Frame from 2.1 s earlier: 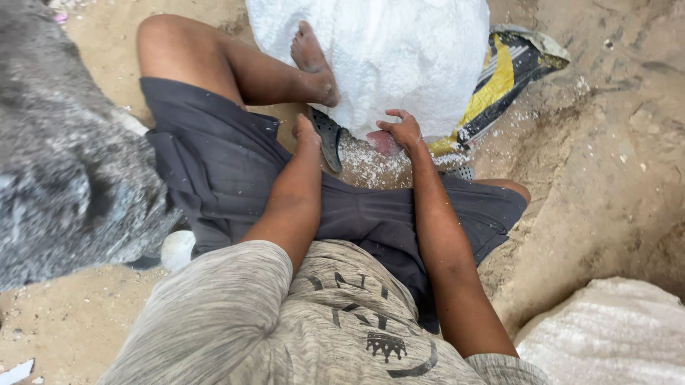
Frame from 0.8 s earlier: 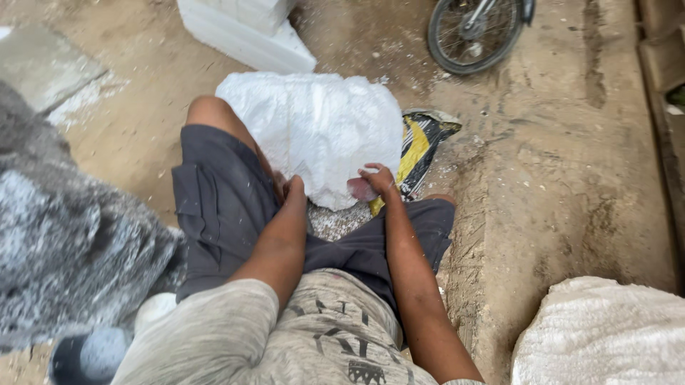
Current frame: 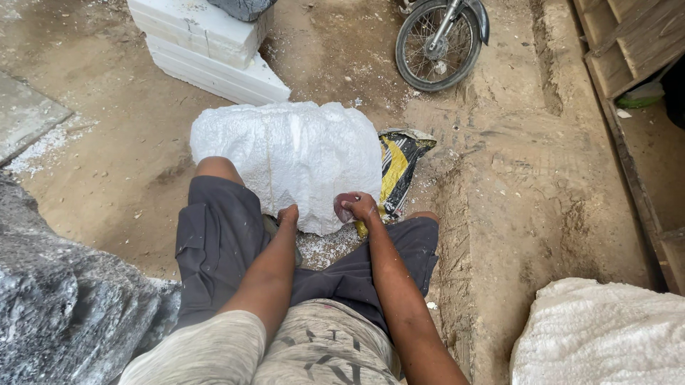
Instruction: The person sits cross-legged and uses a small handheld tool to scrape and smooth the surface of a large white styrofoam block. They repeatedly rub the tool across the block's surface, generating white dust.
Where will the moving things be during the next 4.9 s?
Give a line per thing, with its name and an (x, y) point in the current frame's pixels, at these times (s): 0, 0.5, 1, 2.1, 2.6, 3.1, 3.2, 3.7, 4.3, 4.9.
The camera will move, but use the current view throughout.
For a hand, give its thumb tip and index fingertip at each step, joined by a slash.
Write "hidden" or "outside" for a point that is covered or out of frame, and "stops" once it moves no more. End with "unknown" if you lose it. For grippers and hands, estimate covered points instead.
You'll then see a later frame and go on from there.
maroon sandpaper disc: (345, 206) (341, 194) (351, 195) (359, 204) (354, 207) (357, 211) (358, 211) (357, 214) (359, 208) (377, 211)
left hand: (298, 199)/(291, 209) (298, 207)/(287, 218) (298, 208)/(289, 219) (265, 212)/(281, 221) (263, 221)/(278, 219) (261, 213)/(282, 224) (262, 213)/(282, 224) (260, 215)/(281, 226) (256, 217)/(276, 228) (270, 201)/(284, 206)
right hand: (334, 198)/(342, 187) (332, 191)/(339, 184) (340, 190)/(348, 189) (349, 199)/(355, 197) (345, 204)/(351, 201) (347, 207)/(354, 204) (348, 207)/(354, 204) (347, 207)/(353, 203) (348, 199)/(356, 193) (377, 197)/(381, 195)

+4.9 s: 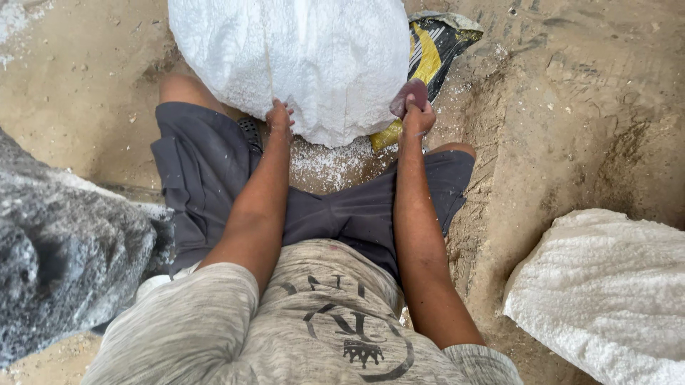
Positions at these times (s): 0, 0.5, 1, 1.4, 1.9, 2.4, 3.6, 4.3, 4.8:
large white carved styrofoam block: (291, 59) (291, 59) (291, 59) outside outside outside outside outside outside
maroon sandpaper disc: (410, 97) (465, 99) (418, 110) (414, 116) (413, 112) (473, 84) outside (328, 28) (316, 3)
left hand: (271, 78)/(290, 87) outside/(229, 5) (193, 42)/(186, 58) (235, 65)/(199, 64) (240, 72)/(205, 62) (225, 47)/(206, 50) (312, 66)/(277, 21) (297, 10)/outside (293, 12)/outside
right hand: (412, 78)/(417, 76) (476, 104)/(459, 98) (421, 102)/(421, 98) (420, 106)/(415, 104) (421, 106)/(416, 109) (481, 77)/(477, 73) outside (329, 34)/(319, 15) (313, 5)/outside

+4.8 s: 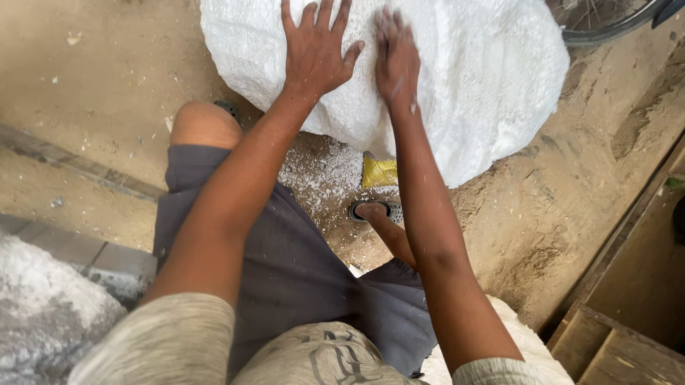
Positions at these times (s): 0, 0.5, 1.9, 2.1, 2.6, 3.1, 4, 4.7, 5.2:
large white carved styrofoam block: (387, 71) (393, 79) (393, 84) (387, 87) (380, 82) (375, 80) (379, 77) (375, 79) (382, 79)
maroon sandpaper disc: (385, 32) (377, 55) (363, 62) (356, 51) (346, 108) (355, 133) (410, 131) (422, 112) (418, 129)
left hand: (361, 38)/outside (357, 44)/(343, 10) (347, 36)/(335, 1) (341, 35)/(328, 4) (339, 35)/outside (338, 32)/outside (345, 34)/outside (351, 32)/(335, 6) unknown
right hand: (383, 34)/(379, 15) (377, 57)/(375, 36) (365, 68)/(364, 45) (356, 59)/(356, 41) (348, 108)/(347, 84) (360, 157)/(348, 128) (411, 131)/(400, 114) (414, 127)/(401, 115) (420, 126)/(402, 117)

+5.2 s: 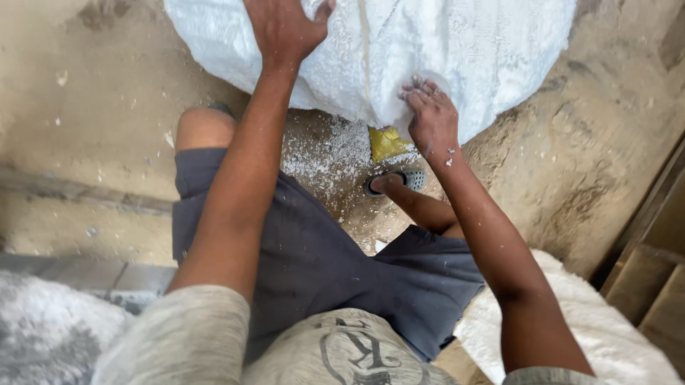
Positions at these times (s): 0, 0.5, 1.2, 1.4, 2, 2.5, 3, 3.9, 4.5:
large white carved styrofoam block: (370, 46) (377, 44) (372, 52) (366, 52) (364, 48) (362, 43) (366, 54) (361, 48) (357, 36)
maroon sandpaper disc: (420, 91) (418, 51) (406, 70) (407, 114) (460, 163) (436, 146) (420, 169) (465, 161) outside
right hand: (420, 87)/(399, 82) (423, 69)/(418, 52) (408, 88)/(396, 71) (398, 113)/(386, 99) (457, 162)/(456, 152) (446, 142)/(441, 131) (428, 164)/(428, 154) (480, 154)/(483, 142) (456, 0)/outside

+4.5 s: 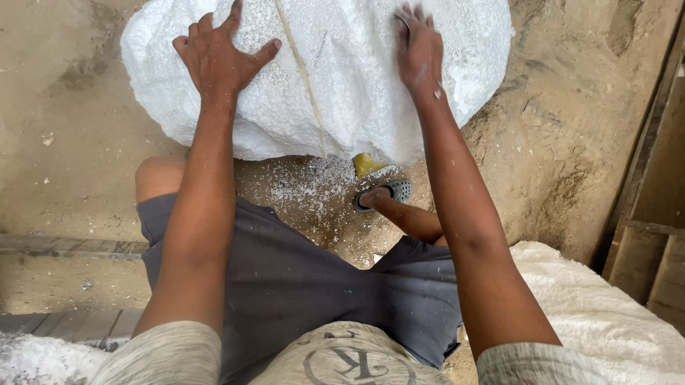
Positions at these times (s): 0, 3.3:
maroon sandpaper disc: (406, 24) (315, 88)
right hand: (402, 24)/(396, 12) (321, 96)/(306, 77)

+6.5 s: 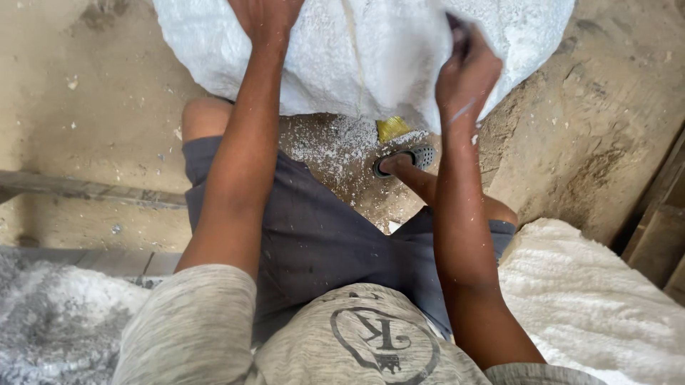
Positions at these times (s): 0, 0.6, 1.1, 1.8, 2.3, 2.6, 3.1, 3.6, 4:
large white carved styrofoam block: hidden hidden hidden (375, 8) (355, 3) (354, 1) (364, 4) (393, 13) (397, 32)
maroon sandpaper disc: (457, 34) (423, 67) (409, 79) (395, 12) outside (406, 45) (473, 118) (468, 117) (461, 111)
right hand: (454, 39)/(442, 18) (426, 68)/(420, 71) (429, 75)/(412, 73) (396, 25)/(385, 23) (420, 14)/outside (402, 57)/(401, 56) (482, 115)/(480, 109) (493, 116)/(482, 103) (482, 110)/(487, 97)

